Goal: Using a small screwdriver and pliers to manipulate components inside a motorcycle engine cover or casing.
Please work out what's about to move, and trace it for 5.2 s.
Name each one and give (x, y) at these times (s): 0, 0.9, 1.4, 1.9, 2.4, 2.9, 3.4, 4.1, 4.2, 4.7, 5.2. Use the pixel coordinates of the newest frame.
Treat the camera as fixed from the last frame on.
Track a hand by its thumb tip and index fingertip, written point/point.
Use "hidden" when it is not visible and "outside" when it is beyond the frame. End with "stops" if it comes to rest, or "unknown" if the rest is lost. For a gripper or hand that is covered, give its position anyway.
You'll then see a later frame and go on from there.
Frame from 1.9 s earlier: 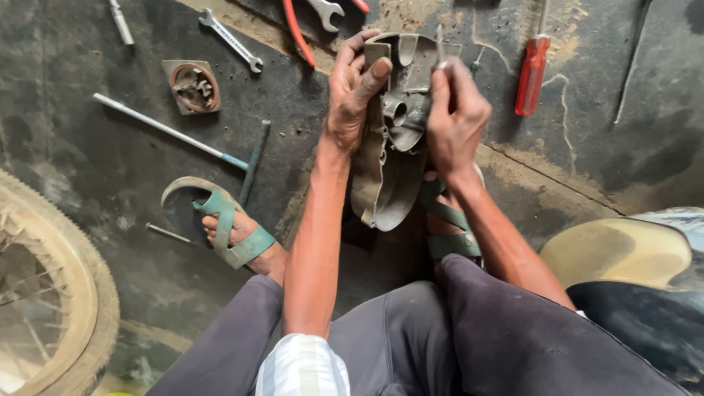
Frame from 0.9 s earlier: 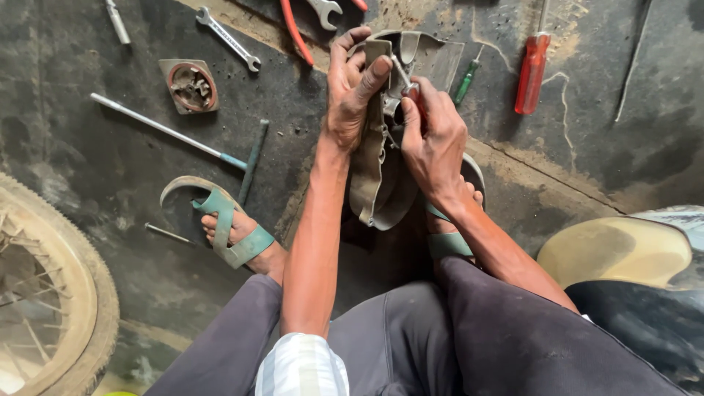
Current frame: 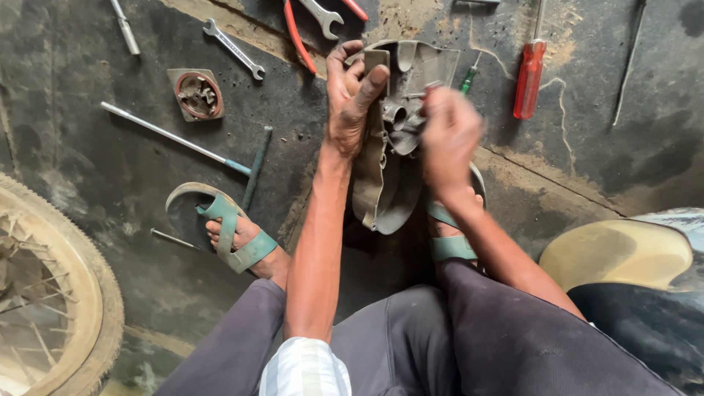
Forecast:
small orange-red screwdriver: (430, 92) (402, 95) (398, 100) (426, 97) (392, 89) (446, 86) (409, 88) (410, 100) (407, 99) (388, 95) (393, 111)
left hand: (379, 76)/(358, 42) (377, 78)/(356, 45) (375, 79)/(358, 48) (373, 81)/(353, 51) (372, 82)/(348, 54) (357, 78)/(350, 51) (340, 75)/(357, 55) (333, 75)/(357, 59) (334, 73)/(359, 63) (333, 75)/(358, 65) (329, 75)/(354, 67)
right hand: (437, 93)/(428, 106) (398, 100)/(404, 102) (394, 107)/(398, 97) (424, 103)/(413, 103) (387, 93)/(394, 98) (442, 96)/(444, 86) (405, 94)/(417, 82) (414, 108)/(418, 91) (407, 105)/(418, 95) (392, 88)/(404, 109) (397, 122)/(400, 107)

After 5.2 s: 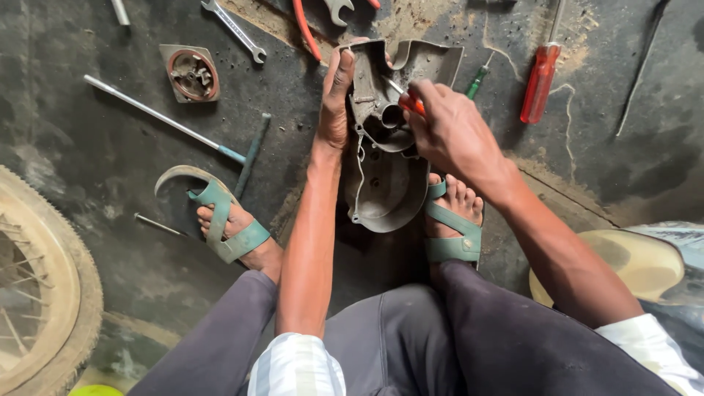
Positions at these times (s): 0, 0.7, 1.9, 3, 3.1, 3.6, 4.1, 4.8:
small orange-red screwdriver: (407, 100) (400, 91) (389, 91) (396, 85) (390, 86) (387, 86) (385, 88) (397, 79)
right hand: (410, 112)/(415, 97) (397, 93)/(406, 96) (381, 91)/(401, 90) (397, 94)/(404, 74) (390, 95)/(393, 77) (385, 96)/(389, 74) (383, 97)/(390, 80) (395, 87)/(403, 70)

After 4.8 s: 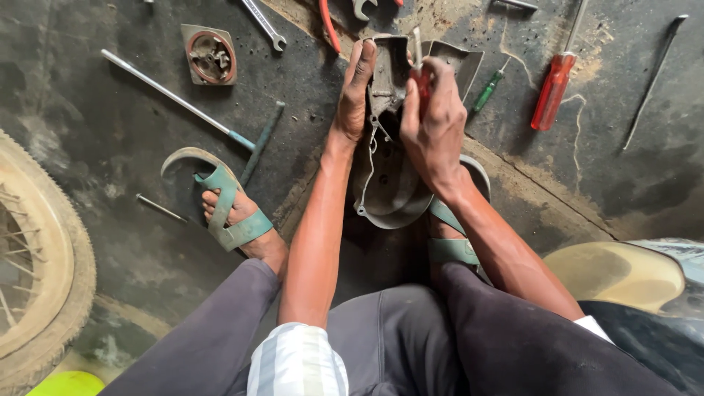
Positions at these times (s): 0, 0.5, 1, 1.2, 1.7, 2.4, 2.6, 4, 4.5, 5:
small orange-red screwdriver: (419, 74) (411, 79) (407, 81) (407, 79) (408, 81) (396, 82) (390, 86) (406, 86) (407, 82) (412, 81)
right hand: (416, 82)/(426, 65) (402, 86)/(414, 65) (402, 90)/(411, 65) (403, 89)/(411, 65) (403, 94)/(415, 63) (393, 94)/(399, 66) (388, 97)/(392, 65) (405, 95)/(405, 72) (403, 91)/(404, 69) (408, 90)/(411, 63)

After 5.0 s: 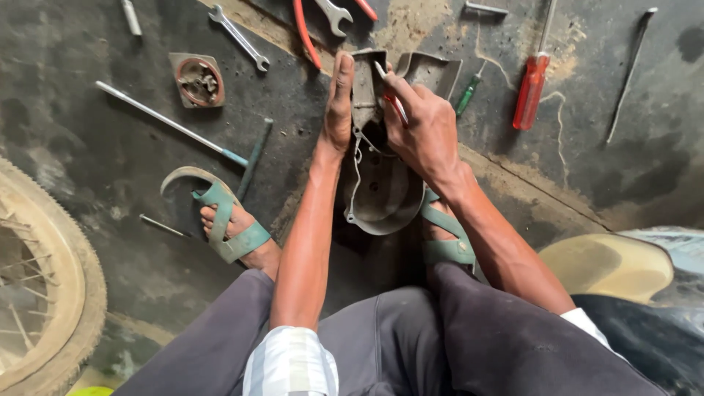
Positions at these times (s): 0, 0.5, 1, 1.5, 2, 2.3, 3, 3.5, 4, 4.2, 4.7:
small orange-red screwdriver: (389, 92) (373, 100) (378, 91) (395, 80) (404, 79) (398, 82) (392, 77) (392, 80) (390, 75) (383, 99) (385, 114)
left hand: (343, 60)/(374, 60) (346, 58)/(381, 58) (344, 59)/(383, 62) (343, 62)/(369, 43) (342, 62)/(361, 41) (346, 65)/(355, 45) (348, 66)/(361, 46) (344, 57)/(372, 50) (347, 57)/(374, 59) (341, 55)/(378, 58) (344, 55)/(380, 56)
right hand: (386, 102)/(386, 76) (375, 113)/(371, 87) (378, 102)/(374, 76) (399, 92)/(384, 65) (409, 90)/(394, 66) (404, 95)/(391, 68) (399, 92)/(383, 63) (399, 93)/(383, 64) (397, 87)/(382, 61) (391, 113)/(373, 87) (392, 129)/(374, 108)

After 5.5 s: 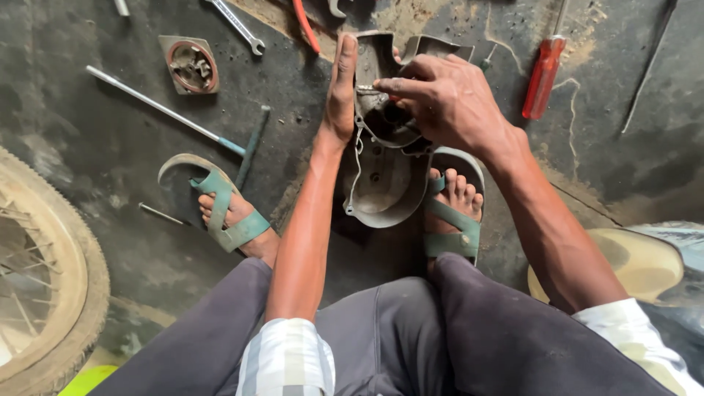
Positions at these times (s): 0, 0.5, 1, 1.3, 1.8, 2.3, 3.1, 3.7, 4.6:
small orange-red screwdriver: (393, 96) (399, 92) (393, 99) (390, 95) (381, 93) (386, 94) (393, 84) (397, 91) (403, 80)
left hand: (344, 42)/(382, 46) (346, 40)/(384, 43) (345, 40)/(382, 44) (343, 38)/(382, 42) (339, 33)/(383, 41) (351, 47)/(355, 17) (339, 26)/(377, 31) (344, 23)/(372, 9) (342, 23)/(371, 10)
right hand: (402, 105)/(379, 85) (409, 103)/(386, 80) (404, 109)/(381, 82) (404, 108)/(377, 80) (382, 104)/(371, 71) (396, 108)/(379, 76) (395, 99)/(389, 69) (401, 111)/(384, 69) (406, 102)/(388, 58)

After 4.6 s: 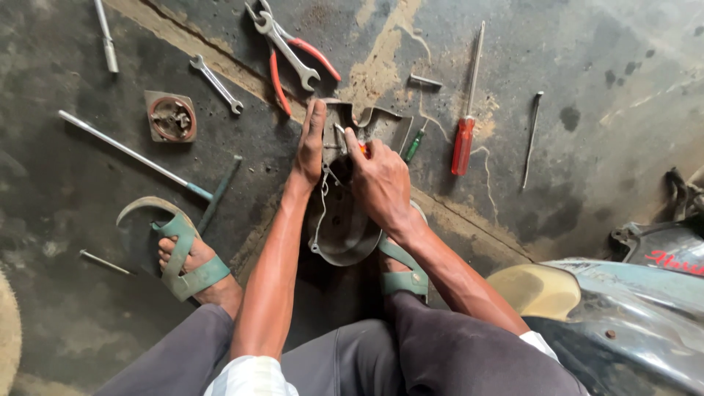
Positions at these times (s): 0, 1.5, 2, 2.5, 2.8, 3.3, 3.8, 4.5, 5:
small orange-red screwdriver: (360, 147) (355, 146) (350, 141) (357, 136) (357, 148) (373, 148) (375, 149) (361, 150) (360, 153)
left hand: (314, 104)/(334, 98) (311, 104)/(336, 109) (312, 106)/(339, 110) (311, 105)/(339, 114) (312, 109)/(330, 104) (313, 107)/(339, 112) (311, 107)/(330, 97) stops
right hand: (362, 164)/(349, 131) (359, 163)/(342, 131) (359, 170)/(350, 136) (361, 148)/(356, 135) (374, 160)/(366, 151) (379, 155)/(355, 144) (378, 162)/(351, 145) (370, 174)/(349, 145) (376, 172)/(351, 146)

